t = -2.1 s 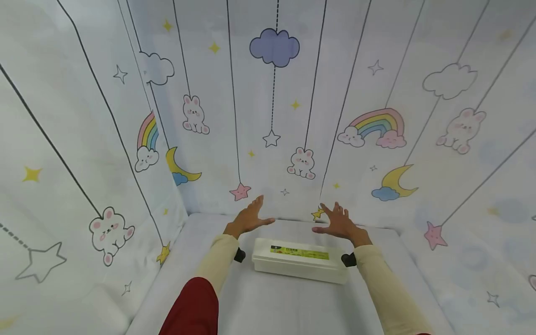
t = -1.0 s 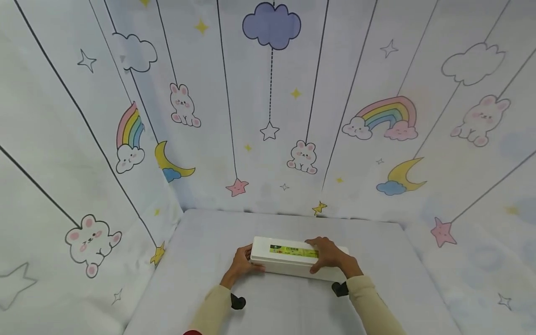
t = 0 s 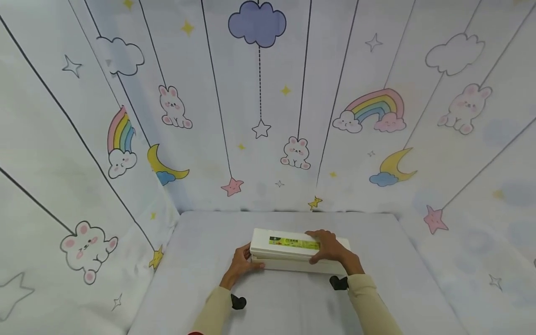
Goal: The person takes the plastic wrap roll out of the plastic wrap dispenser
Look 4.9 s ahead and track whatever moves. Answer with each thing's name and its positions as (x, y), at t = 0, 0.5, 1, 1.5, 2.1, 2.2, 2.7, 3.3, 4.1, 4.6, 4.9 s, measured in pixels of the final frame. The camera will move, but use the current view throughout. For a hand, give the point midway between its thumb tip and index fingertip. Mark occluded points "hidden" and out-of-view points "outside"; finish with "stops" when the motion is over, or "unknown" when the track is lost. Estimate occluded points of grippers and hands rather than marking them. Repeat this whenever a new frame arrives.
white dispenser lid with green label: (300, 244) (302, 240) (306, 236) (312, 234) (317, 231) (319, 231) (325, 232) (330, 231) (338, 233) (344, 233) (349, 234)
right hand: (310, 249) (312, 246) (316, 243) (321, 240) (325, 239) (327, 239) (331, 240) (337, 239) (345, 241) (351, 242) (354, 244)

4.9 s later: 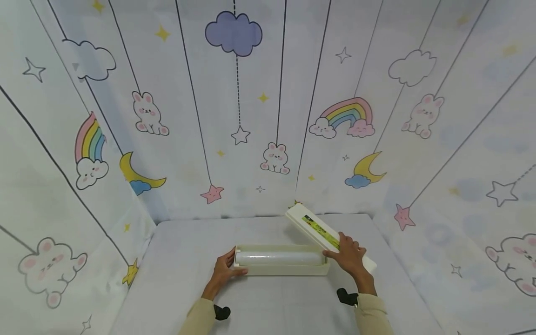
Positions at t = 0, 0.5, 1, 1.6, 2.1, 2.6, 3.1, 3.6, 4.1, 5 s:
white dispenser lid with green label: (327, 234) (333, 237) (338, 238) (343, 240) (345, 243) (348, 245) (350, 248) (352, 250) (356, 254) (357, 261)
right hand: (333, 244) (339, 246) (344, 248) (349, 249) (350, 252) (354, 256) (357, 258) (359, 261) (362, 267) (364, 273)

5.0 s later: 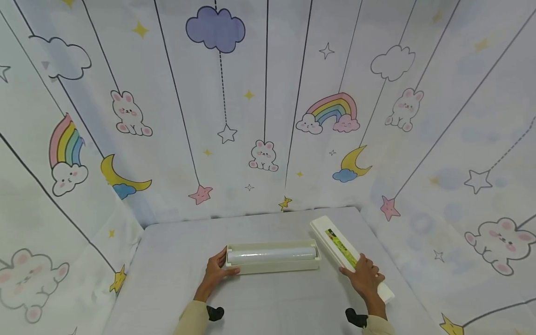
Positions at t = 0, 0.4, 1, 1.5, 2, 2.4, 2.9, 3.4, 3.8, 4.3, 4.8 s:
white dispenser lid with green label: (347, 254) (347, 257) (348, 262) (348, 265) (348, 268) (347, 268) (347, 269) (347, 268) (346, 268) stops
right hand: (353, 264) (354, 267) (354, 271) (353, 275) (353, 277) (352, 278) (352, 279) (352, 279) (350, 280) (348, 256) (324, 233)

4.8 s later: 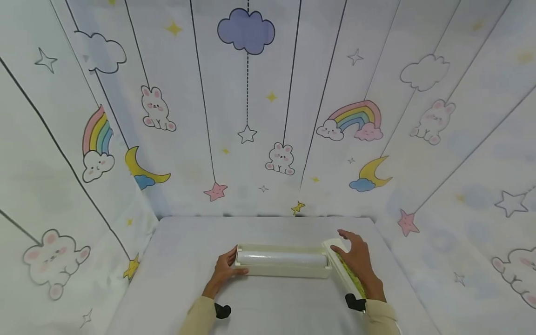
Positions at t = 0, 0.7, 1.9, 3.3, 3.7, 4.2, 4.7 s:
right hand: (338, 241) (316, 261) (308, 261) (313, 258) (313, 258) (313, 258) (314, 254)

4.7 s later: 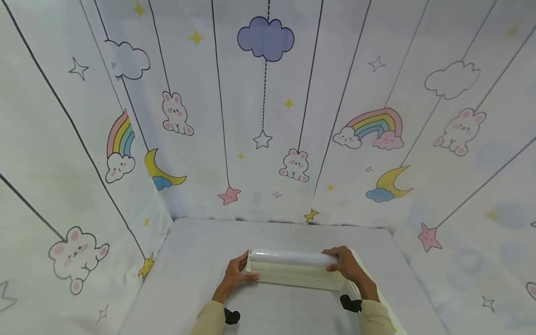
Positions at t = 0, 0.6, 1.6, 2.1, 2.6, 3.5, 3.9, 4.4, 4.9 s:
plastic wrap roll: (297, 258) (298, 250) (296, 245) stops
right hand: (327, 263) (325, 256) (324, 250) (324, 248) (323, 246) (324, 246) (322, 245) (320, 245) (318, 248)

